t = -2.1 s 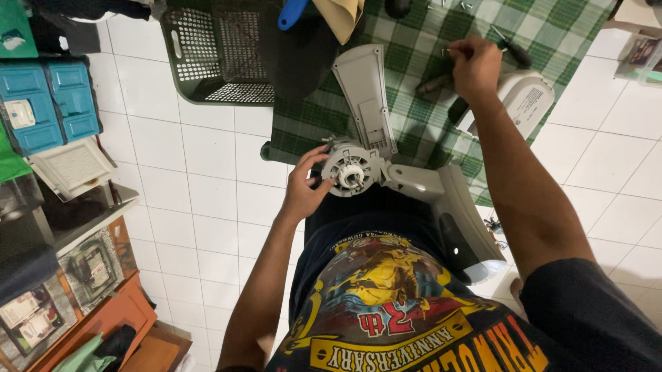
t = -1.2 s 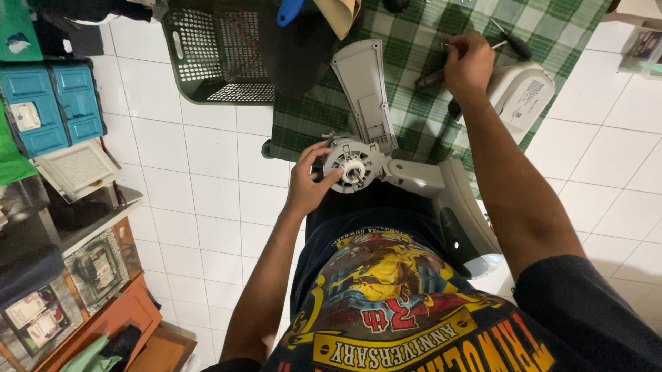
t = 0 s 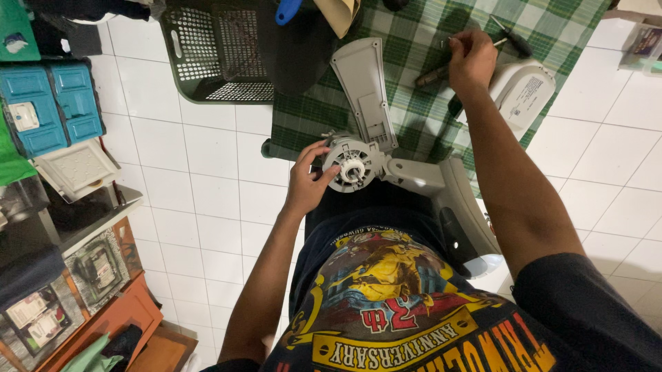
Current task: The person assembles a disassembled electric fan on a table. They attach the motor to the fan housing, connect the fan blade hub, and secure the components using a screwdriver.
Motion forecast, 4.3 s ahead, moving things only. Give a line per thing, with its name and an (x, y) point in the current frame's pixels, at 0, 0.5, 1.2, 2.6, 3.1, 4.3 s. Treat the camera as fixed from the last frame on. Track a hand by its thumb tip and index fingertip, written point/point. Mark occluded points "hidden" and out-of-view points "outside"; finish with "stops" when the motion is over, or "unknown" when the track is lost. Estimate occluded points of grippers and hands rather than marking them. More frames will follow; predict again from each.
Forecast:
small metal screw: (451, 39) (415, 84) (362, 150) (343, 162) (345, 160) (348, 157)
right hand: (455, 41)/(458, 41) (422, 69)/(421, 68) (367, 153)/(368, 150) (350, 166)/(349, 159) (352, 164)/(351, 156) (351, 158)/(358, 154)

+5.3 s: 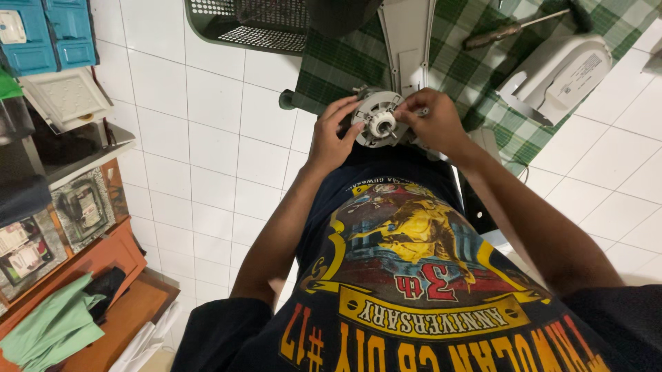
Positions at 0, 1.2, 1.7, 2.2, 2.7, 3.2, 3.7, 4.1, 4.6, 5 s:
left hand: (362, 125)/(360, 101) (376, 136)/(367, 99) (375, 133)/(364, 95) (376, 134)/(365, 97) (375, 133)/(365, 95) (374, 134)/(366, 98) (375, 134)/(362, 97) (376, 135)/(362, 95) (378, 134)/(368, 87) (377, 134)/(375, 88)

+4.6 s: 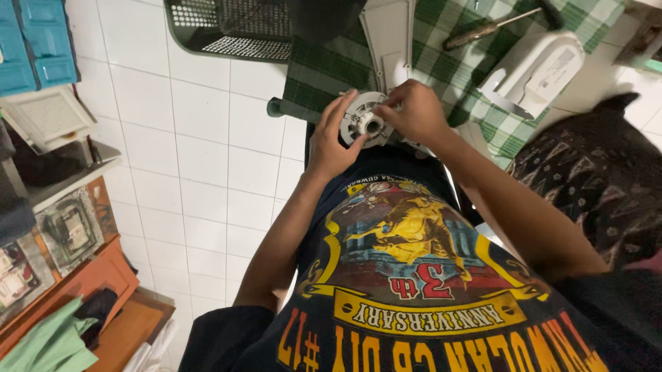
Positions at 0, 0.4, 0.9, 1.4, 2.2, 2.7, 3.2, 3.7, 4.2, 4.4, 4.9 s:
fan motor with round gray front plate: (367, 119) (369, 118) (377, 118) (378, 116) (380, 118) (380, 123) (387, 119) stops
small metal screw: hidden hidden hidden outside hidden hidden outside (475, 13) (421, 79) (397, 114) hidden
left hand: (366, 138)/(352, 93) (365, 138)/(359, 94) (373, 138)/(364, 95) (376, 136)/(366, 93) (377, 139)/(369, 95) (377, 141)/(369, 98) (383, 138)/(376, 94) (382, 136)/(375, 93) (380, 138)/(372, 97) (380, 141)/(374, 98) (372, 135)/(364, 107)
right hand: (378, 112)/(387, 108) (379, 111)/(386, 105) (498, 5)/(501, 5) outside (436, 81)/(434, 74) (458, 59)/(451, 52) outside outside (427, 87)/(422, 81) (402, 119)/(402, 113) (392, 124)/(387, 117)

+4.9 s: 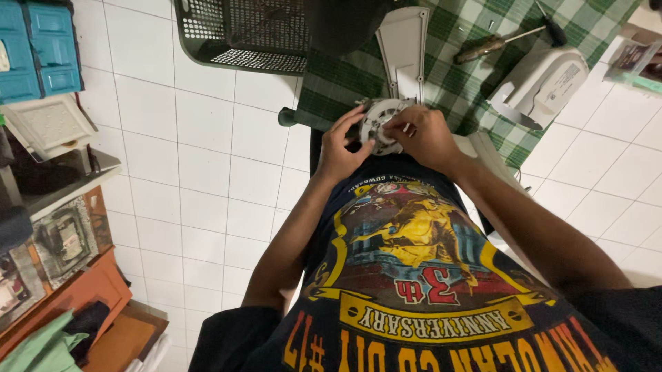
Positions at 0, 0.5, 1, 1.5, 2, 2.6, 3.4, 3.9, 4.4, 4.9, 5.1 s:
fan motor with round gray front plate: (385, 126) (381, 125) (376, 127) stops
right hand: (392, 132)/(387, 125) (392, 126)/(392, 124) (382, 127)/(381, 124) (384, 127)/(383, 123) (384, 128)/(389, 122) (380, 130)/(385, 123) (380, 136)/(382, 128) (396, 139)/(392, 132) (386, 134)/(383, 126) (378, 132)/(369, 116) (387, 130)/(371, 114)

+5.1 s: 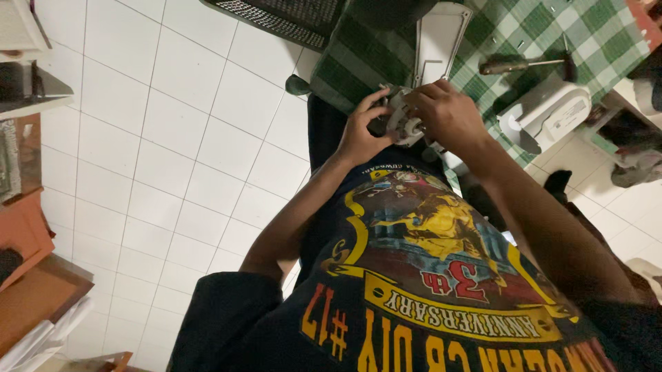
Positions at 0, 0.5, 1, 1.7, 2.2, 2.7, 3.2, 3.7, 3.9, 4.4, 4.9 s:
fan motor with round gray front plate: (400, 115) (402, 118) (403, 117) (405, 115) (439, 130) (444, 125) (446, 124) (448, 125) (446, 126) (446, 126) (451, 123)
left hand: (394, 132)/(394, 114) (386, 122)/(392, 100) (387, 120)/(389, 95) (398, 127)/(406, 83) (436, 161)/(452, 103) (445, 157)/(457, 98) (447, 159)/(460, 100) (449, 163)/(458, 101) (450, 163)/(456, 100) (446, 162)/(458, 103) (444, 155)/(459, 97)
right hand: (417, 118)/(407, 98) (412, 110)/(398, 97) (414, 115)/(397, 93) (423, 122)/(412, 101) (479, 154)/(478, 149) (477, 147)/(478, 137) (474, 147)/(477, 138) (482, 141)/(484, 140) (476, 143)/(479, 141) (477, 145)/(479, 145) (486, 143)/(486, 141)

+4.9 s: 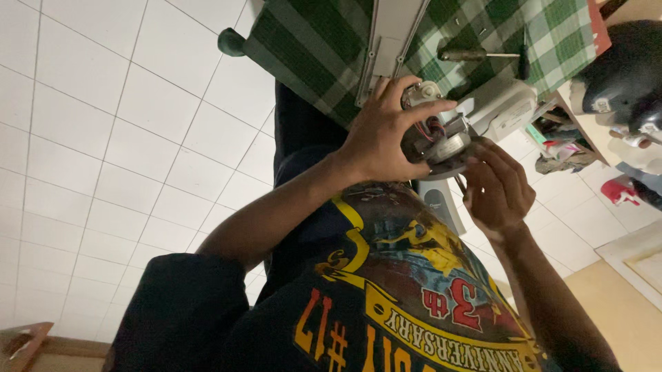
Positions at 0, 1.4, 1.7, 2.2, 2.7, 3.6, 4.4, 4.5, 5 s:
fan motor with round gray front plate: (438, 132) (452, 140) (450, 140) (451, 139) (450, 143) (451, 140) (391, 108) (378, 104) (367, 109)
left hand: (425, 165)/(452, 106) (439, 176)/(470, 119) (441, 176)/(469, 121) (442, 178)/(467, 118) (438, 175)/(466, 118) (442, 173)/(469, 118) (391, 132)/(389, 75) (372, 118)/(373, 71) (355, 111)/(359, 80)
right hand: (470, 159)/(472, 158) (479, 168)/(480, 168) (479, 170)/(480, 168) (476, 169)/(476, 170) (481, 175)/(479, 174) (478, 169)/(474, 174) (401, 123)/(418, 105) (389, 111)/(405, 89) (378, 109)/(380, 99)

